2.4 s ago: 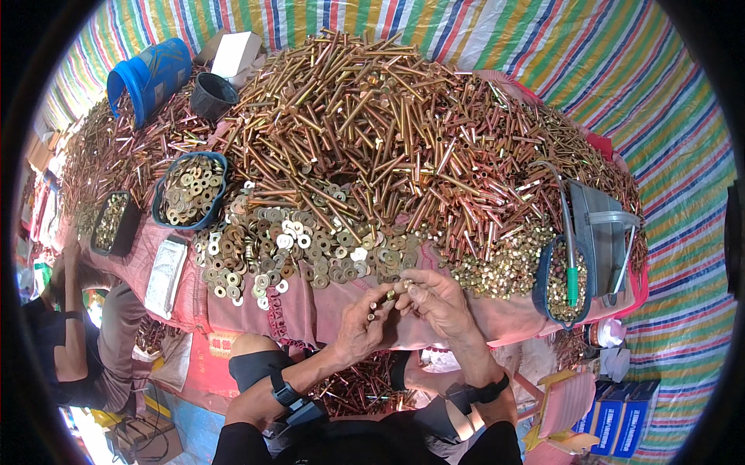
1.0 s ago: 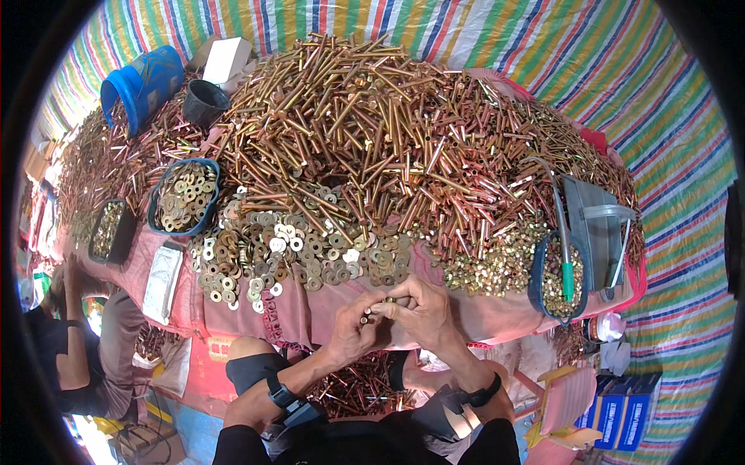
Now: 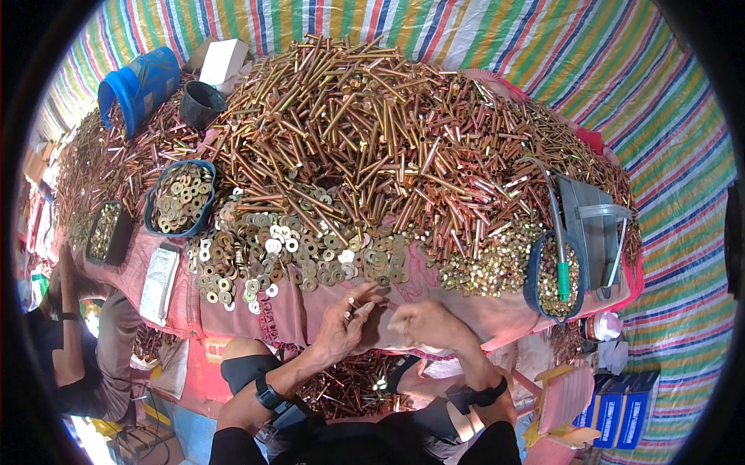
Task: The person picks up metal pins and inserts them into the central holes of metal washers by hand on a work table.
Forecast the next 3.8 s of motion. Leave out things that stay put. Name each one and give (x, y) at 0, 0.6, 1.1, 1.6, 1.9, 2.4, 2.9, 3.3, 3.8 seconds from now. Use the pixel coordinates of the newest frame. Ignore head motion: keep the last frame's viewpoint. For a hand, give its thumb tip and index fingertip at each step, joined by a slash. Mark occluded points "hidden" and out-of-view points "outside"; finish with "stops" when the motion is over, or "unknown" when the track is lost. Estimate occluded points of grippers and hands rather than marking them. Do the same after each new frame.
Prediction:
bunch of brass-colored bolts: (350, 309) (371, 313) (371, 312) (372, 311) (370, 310) (369, 307) (371, 309) (371, 312) (365, 312)
copper-colored metal pin: hidden hidden hidden hidden hidden (402, 278) (407, 273) (393, 281) (381, 298)
left hand: (369, 307)/(375, 283) (377, 315)/(388, 285) (381, 314)/(389, 296) (372, 316)/(387, 293) (373, 312)/(385, 296) (373, 312)/(383, 301) (374, 313)/(384, 299) (371, 314)/(387, 297) (371, 310)/(374, 294)
right hand: (392, 328)/(394, 325) (396, 278)/(402, 271) (386, 293)/(385, 291) (450, 260)/(446, 251) (452, 262)/(442, 249) (420, 272)/(421, 266) (401, 291)/(409, 262) (386, 296)/(402, 250) (389, 302)/(389, 282)

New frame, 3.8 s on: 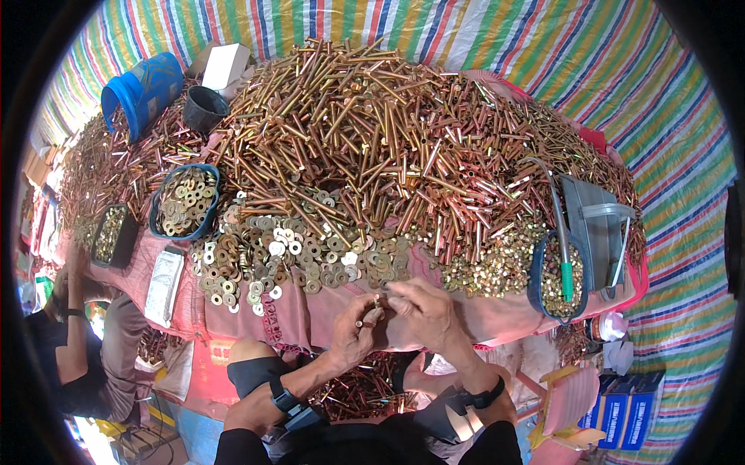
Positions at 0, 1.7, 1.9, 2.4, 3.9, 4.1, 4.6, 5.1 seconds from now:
bunch of brass-colored bolts: (368, 314) (372, 319) (371, 315) (371, 314) (353, 303) (344, 306) (332, 310) (305, 307)
left hand: (374, 311)/(377, 296) (374, 316)/(382, 300) (374, 313)/(383, 297) (372, 315)/(382, 297) (368, 295)/(372, 288) (361, 293)/(361, 289) (349, 300)/(351, 299) (320, 299)/(326, 302)
right hand: (392, 304)/(391, 284) (388, 305)/(382, 290) (387, 304)/(381, 292) (385, 309)/(382, 291) (387, 266)/(388, 261) (367, 236)/(389, 211) (358, 213)/(393, 196) (365, 207)/(407, 208)

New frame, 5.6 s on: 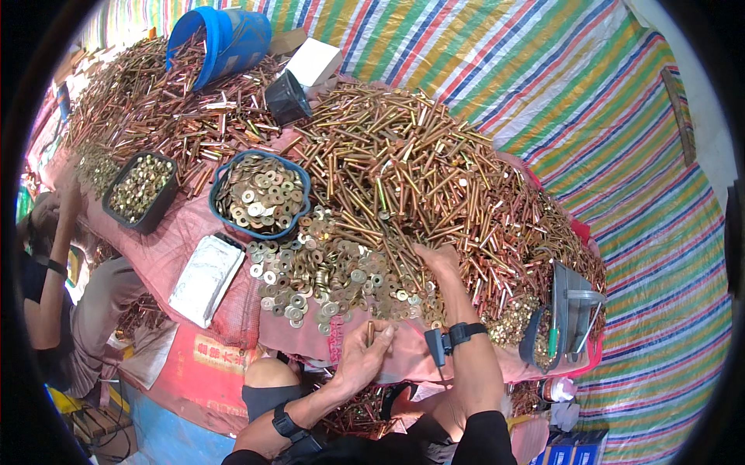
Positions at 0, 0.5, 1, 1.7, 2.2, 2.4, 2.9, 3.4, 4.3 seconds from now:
bunch of brass-colored bolts: (370, 334) (371, 341) (371, 339) (376, 331) (373, 324) (366, 322) (367, 321) (368, 312) (361, 316)
handful of long bolts: hidden hidden hidden (420, 256) (421, 273) (410, 282) (398, 297) (410, 303) hidden
left hand: (391, 329)/(394, 331) (391, 336)/(394, 337) (390, 337)/(394, 339) (393, 325)/(397, 333) (387, 316)/(393, 319) (372, 306)/(379, 306) (375, 303)/(382, 297) (373, 304)/(377, 302) (376, 314)/(375, 315)
right hand: (415, 246)/(435, 259) (416, 252)/(433, 262) (412, 245)/(433, 262) (420, 260)/(439, 255) (413, 285)/(428, 265) (406, 299)/(417, 275) (407, 316)/(409, 283) (423, 322)/(439, 293) (378, 298)/(376, 292)

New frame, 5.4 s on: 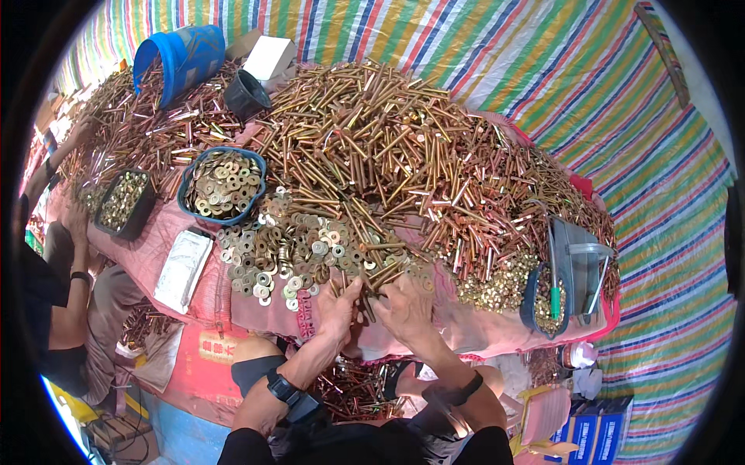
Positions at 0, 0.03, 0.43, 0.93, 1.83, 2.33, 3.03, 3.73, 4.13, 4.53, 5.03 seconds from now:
bunch of brass-colored bolts: (340, 287) (340, 288) (328, 286) (331, 304) (345, 308) (353, 290) (362, 289) (346, 285) stops
brass-colored bolt: hidden hidden (373, 293) (400, 324) (374, 302) hidden hidden hidden hidden hidden hidden
left hand: (358, 277)/(354, 285) (358, 277)/(353, 286) (343, 275)/(340, 286) (343, 308)/(348, 298) (364, 312)/(361, 315) (366, 289)/(357, 279) (367, 293)/(360, 279) (363, 280)/(359, 272) (361, 282)/(356, 274) stops
right hand: (376, 301)/(383, 289) (375, 301)/(382, 290) (381, 307)/(389, 300) (410, 342)/(413, 340) (380, 286)/(384, 298) (387, 286)/(386, 296) (379, 281)/(379, 288) (390, 285)/(393, 287) (387, 282)/(397, 290) (384, 294)/(388, 300) (373, 295)/(374, 300)

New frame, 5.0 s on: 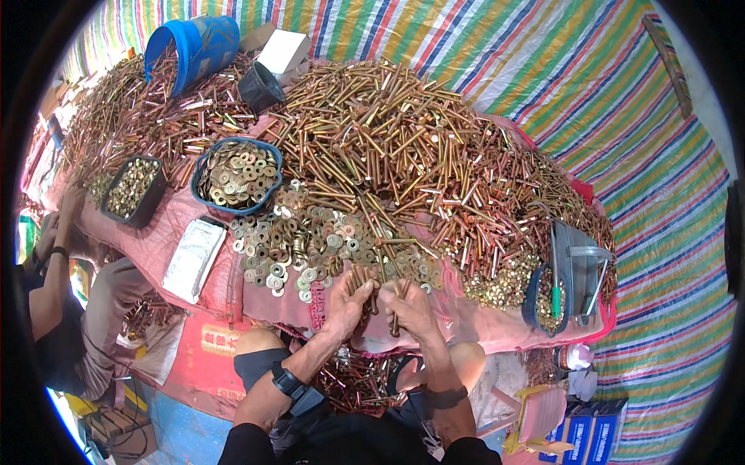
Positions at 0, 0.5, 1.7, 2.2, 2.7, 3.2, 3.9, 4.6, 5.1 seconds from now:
bunch of brass-colored bolts: (359, 282) (358, 283) (355, 289) (351, 285) (372, 294) (357, 283) (379, 292) (385, 302) (386, 306)
left hand: (371, 282)/(370, 273) (372, 286)/(357, 267) (375, 290)/(368, 281) (373, 281)/(358, 275) (390, 296)/(388, 285) (378, 283)/(371, 277) (402, 292)/(395, 285) (401, 309)/(402, 296) (403, 311)/(403, 302)
right hand: (384, 293)/(384, 297) (389, 287)/(379, 273) (386, 274)/(396, 268) (373, 293)/(378, 292) (400, 235)/(403, 253) (415, 257)/(417, 267) (415, 293)/(414, 286) (422, 272)/(427, 269) (417, 291)/(417, 303)

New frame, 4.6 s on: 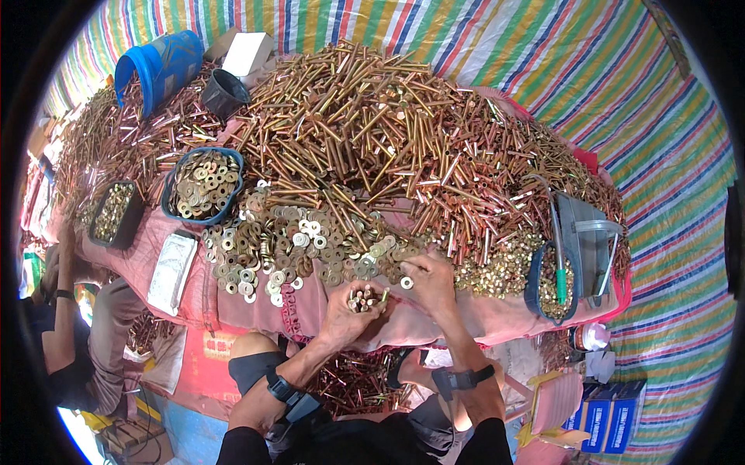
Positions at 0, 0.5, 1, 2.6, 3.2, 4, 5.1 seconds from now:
bunch of brass-colored bolts: (363, 300) (363, 305) (371, 305) (373, 306) (342, 293) (375, 297) (381, 293)
left hand: (381, 306)/(381, 293) (383, 309)/(382, 299) (384, 313)/(385, 300) (386, 315)/(387, 304) (367, 290)/(358, 288) (395, 308)/(391, 297) (401, 303)/(397, 294)
right hand: (404, 264)/(411, 260) (394, 287)/(397, 299) (421, 249)/(424, 243) (414, 279)/(424, 274) (401, 294)/(419, 286) (393, 303)/(399, 291) (426, 259)/(429, 252)

